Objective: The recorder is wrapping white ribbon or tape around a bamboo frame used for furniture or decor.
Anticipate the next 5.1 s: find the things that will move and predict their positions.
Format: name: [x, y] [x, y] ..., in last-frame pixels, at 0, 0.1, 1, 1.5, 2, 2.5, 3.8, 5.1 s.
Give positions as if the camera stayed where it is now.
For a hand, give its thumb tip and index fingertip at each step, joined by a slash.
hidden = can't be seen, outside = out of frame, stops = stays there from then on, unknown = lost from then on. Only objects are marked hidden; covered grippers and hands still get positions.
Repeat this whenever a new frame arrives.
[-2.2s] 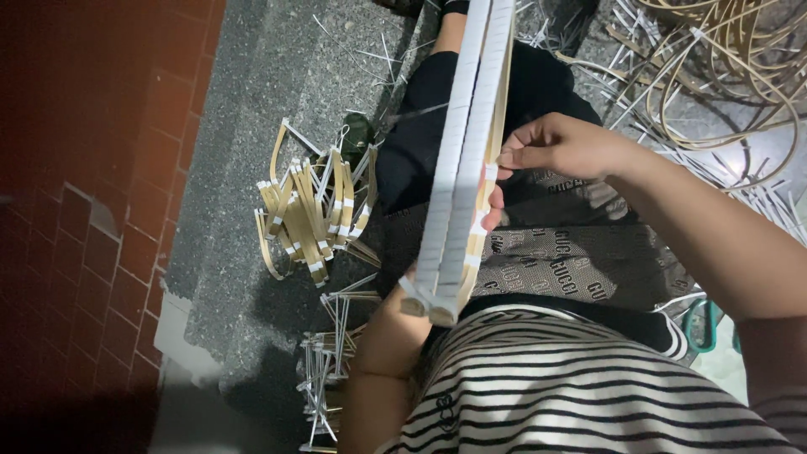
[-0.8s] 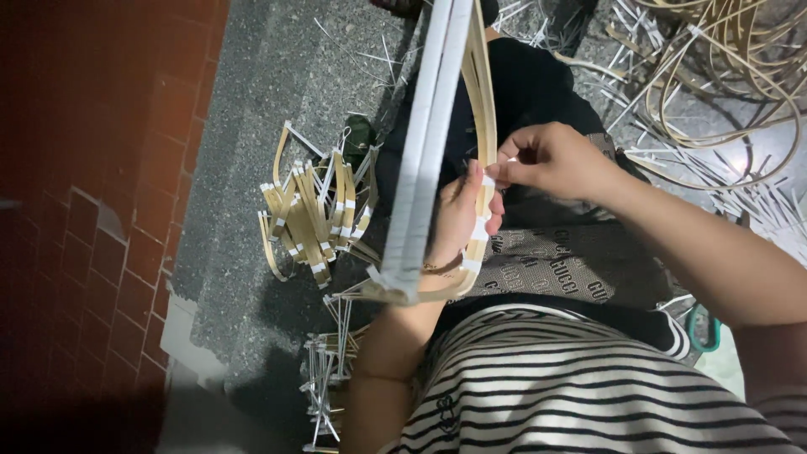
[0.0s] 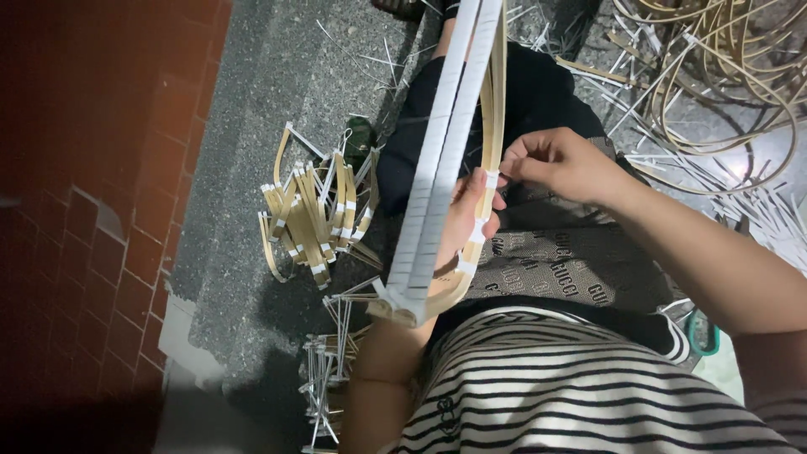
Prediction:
double bamboo frame with white bindings: [456, 164] [457, 162] [501, 171] [512, 204] [422, 189] [449, 200] [459, 202] [497, 240]
thin white ribbon strip: [497, 177] [497, 175] [488, 177] [483, 178] [484, 167] hidden [506, 156] hidden
left hand: [479, 171]/[501, 185] [479, 172]/[503, 185] [479, 182]/[493, 192] [468, 175]/[486, 193] [466, 168]/[487, 192] [473, 171]/[495, 175] [466, 180]/[494, 185] [465, 176]/[479, 200]
right hand: [511, 167]/[507, 173] [513, 165]/[507, 173] [509, 171]/[505, 170] [503, 169]/[501, 169] [501, 165]/[503, 169] [524, 146]/[524, 134] [513, 158]/[510, 150] [494, 171]/[500, 143]

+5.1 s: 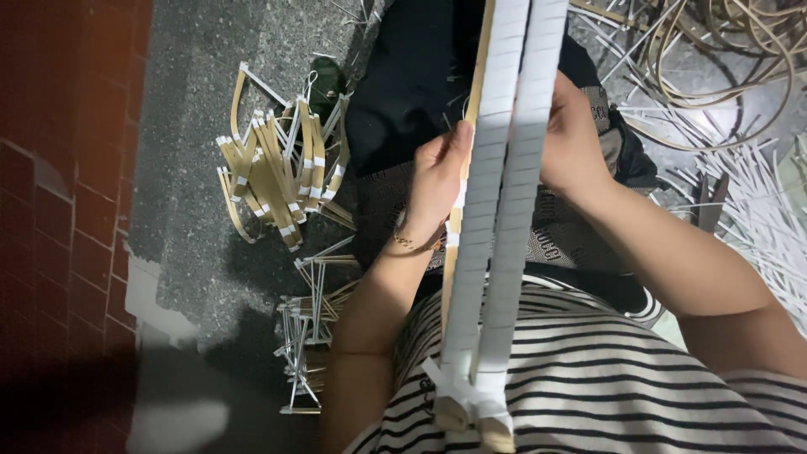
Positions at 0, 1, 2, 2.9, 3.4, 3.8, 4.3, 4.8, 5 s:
double bamboo frame with white bindings: [494, 202] [412, 140] [465, 105] [456, 125] [470, 124] [547, 162] [439, 178] [450, 134] [514, 128]
thin white ribbon strip: hidden [493, 104] [507, 116] [496, 128] [493, 130] [490, 131] [502, 146] [512, 151] [509, 150]
left hand: [462, 130]/[477, 158] [463, 118]/[487, 141] [458, 136]/[493, 149] [460, 156]/[487, 151] [460, 139]/[480, 146] [477, 146]/[490, 164] [476, 147]/[501, 162] [482, 144]/[501, 151] [475, 139]/[489, 142]
right hand: [496, 123]/[504, 90] [498, 121]/[509, 112] [502, 127]/[510, 109] [494, 138]/[499, 120] [498, 141]/[497, 118] [494, 144]/[498, 118] [499, 142]/[480, 131] [521, 158]/[524, 144] [519, 167]/[519, 144]

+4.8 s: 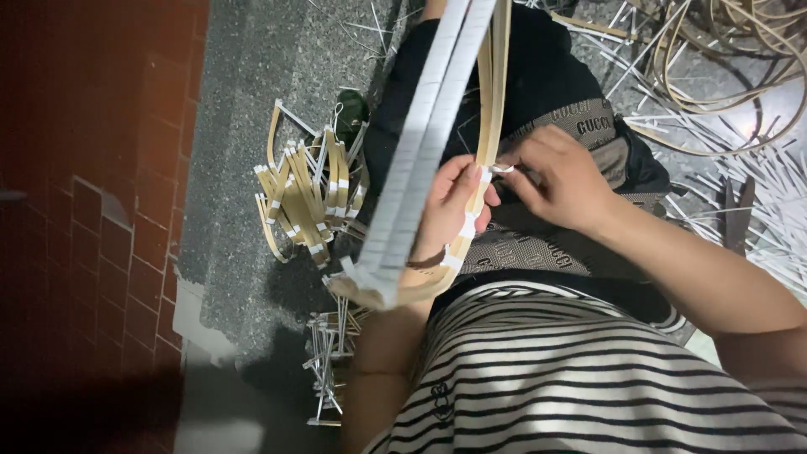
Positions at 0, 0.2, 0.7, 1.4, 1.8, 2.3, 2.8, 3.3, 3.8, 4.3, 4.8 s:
double bamboo frame with white bindings: [441, 158] [503, 147] [562, 126] [397, 142] [389, 127] [393, 126] [392, 125] [404, 106] [498, 142] [502, 167] [475, 166]
thin white ribbon strip: [499, 169] [497, 169] [489, 168] [479, 166] [477, 167] [475, 164] [479, 164] [461, 161] [466, 200] [470, 215] [456, 244]
left hand: [472, 165]/[491, 170] [467, 160]/[481, 161] [453, 155]/[472, 161] [463, 152]/[494, 152] [463, 144]/[483, 148] [471, 154]/[490, 161] [469, 159]/[485, 162] [433, 144]/[448, 147] [430, 141]/[421, 127] [422, 147]/[423, 143] [397, 119]/[396, 108]
right hand: [509, 175]/[510, 162] [507, 183]/[504, 162] [481, 195]/[473, 160] [504, 213]/[480, 190] [496, 208]/[470, 188] [493, 214]/[465, 204] [502, 205]/[464, 199] [489, 213]/[483, 195] [585, 130]/[575, 108] [585, 160]/[576, 135] [558, 212]/[556, 176]

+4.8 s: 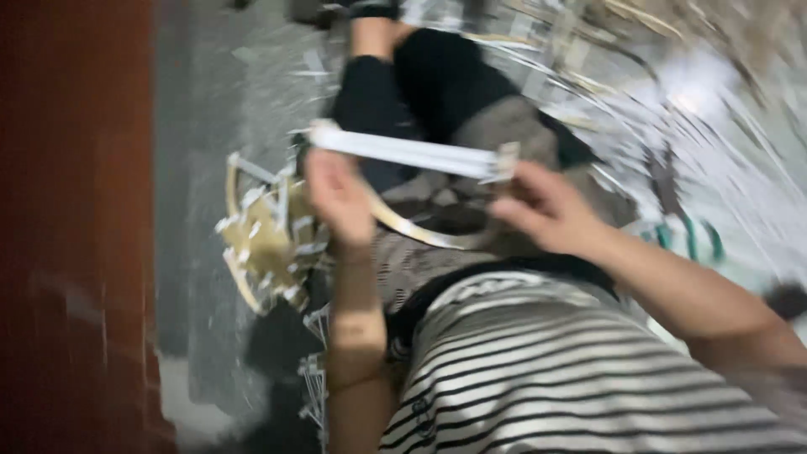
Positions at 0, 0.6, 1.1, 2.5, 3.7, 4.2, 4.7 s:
double bamboo frame with white bindings: [420, 187] [360, 242] [339, 271] [426, 345] [397, 261] [419, 311] [426, 324]
thin white ribbon strip: [420, 262] [412, 299] [375, 319] hidden [385, 328] hidden hidden
green-handled scissors: [675, 212] [678, 209] hidden [483, 226] [489, 170] [463, 175] [519, 188]
left hand: [339, 158]/[336, 148] [384, 157]/[391, 145] [346, 184]/[372, 162] [443, 238]/[453, 235] [358, 195]/[356, 175] [406, 232]/[409, 201] [435, 227]/[444, 219]
right hand: [503, 213]/[493, 181] [675, 260]/[703, 211] [684, 244]/[700, 212] [503, 243]/[498, 216] [484, 212]/[476, 197] [459, 224]/[451, 208] [529, 227]/[535, 208]

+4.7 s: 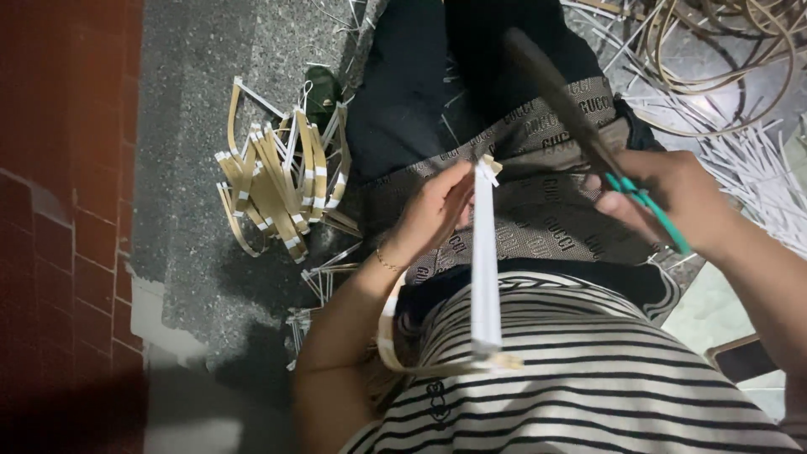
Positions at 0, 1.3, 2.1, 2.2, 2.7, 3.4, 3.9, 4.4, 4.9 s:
double bamboo frame with white bindings: [448, 290] [455, 310] [281, 192] [271, 195] [280, 198] stops
green-handled scissors: [603, 161] [564, 204] [730, 239] [740, 241] [781, 195] stops
bamboo arch with white crossbar: hidden hidden hidden hidden hidden outside outside [528, 60] [512, 81]
bamboo arch with white crossbar: hidden hidden hidden hidden hidden outside outside [532, 67] [524, 84]
left hand: [478, 188]/[489, 182] [496, 196]/[512, 190] [216, 183]/[220, 178] [215, 199]/[209, 195] [330, 128]/[321, 119] [466, 81]/[465, 72] [487, 70]/[462, 21] [450, 81]/[451, 55] [430, 100]/[458, 92]
right hand: [589, 209]/[597, 189] [557, 243]/[562, 192] unknown

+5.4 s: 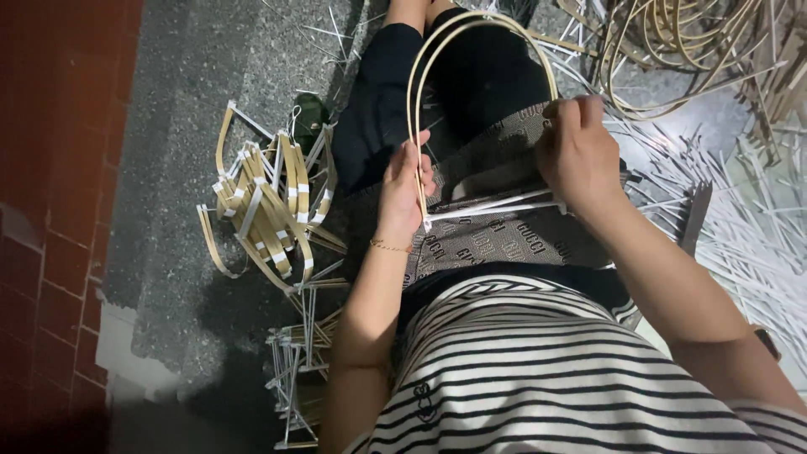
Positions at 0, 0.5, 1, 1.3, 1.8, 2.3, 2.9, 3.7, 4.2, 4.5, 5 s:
bamboo arch with white crossbar: [483, 124] [500, 116] [502, 120] [496, 113] [486, 105] [491, 98] [489, 104] [497, 103] [498, 101] [499, 101] [446, 64]
bamboo arch with white crossbar: [489, 129] [506, 113] [508, 116] [512, 130] [520, 178] [495, 104] [493, 108] [499, 106] [499, 104] [500, 104] [448, 68]
left hand: [412, 146]/[428, 135] [422, 139]/[433, 144] [424, 139]/[442, 140] [428, 138]/[438, 119] [423, 146]/[429, 129] [410, 140]/[429, 127] [428, 149]/[429, 125] [432, 145]/[432, 118] [435, 147]/[436, 122] [435, 147]/[438, 122] [384, 120]/[381, 92]
right hand: [545, 133]/[558, 112] [578, 95]/[597, 48] [565, 61]/[582, 8] [617, 53]/[623, 17] [581, 201]/[594, 159] [568, 121]/[565, 93] [564, 128]/[561, 102] [565, 134]/[568, 97] [566, 132]/[569, 96] [566, 130]/[571, 94] [522, 90]/[514, 80]

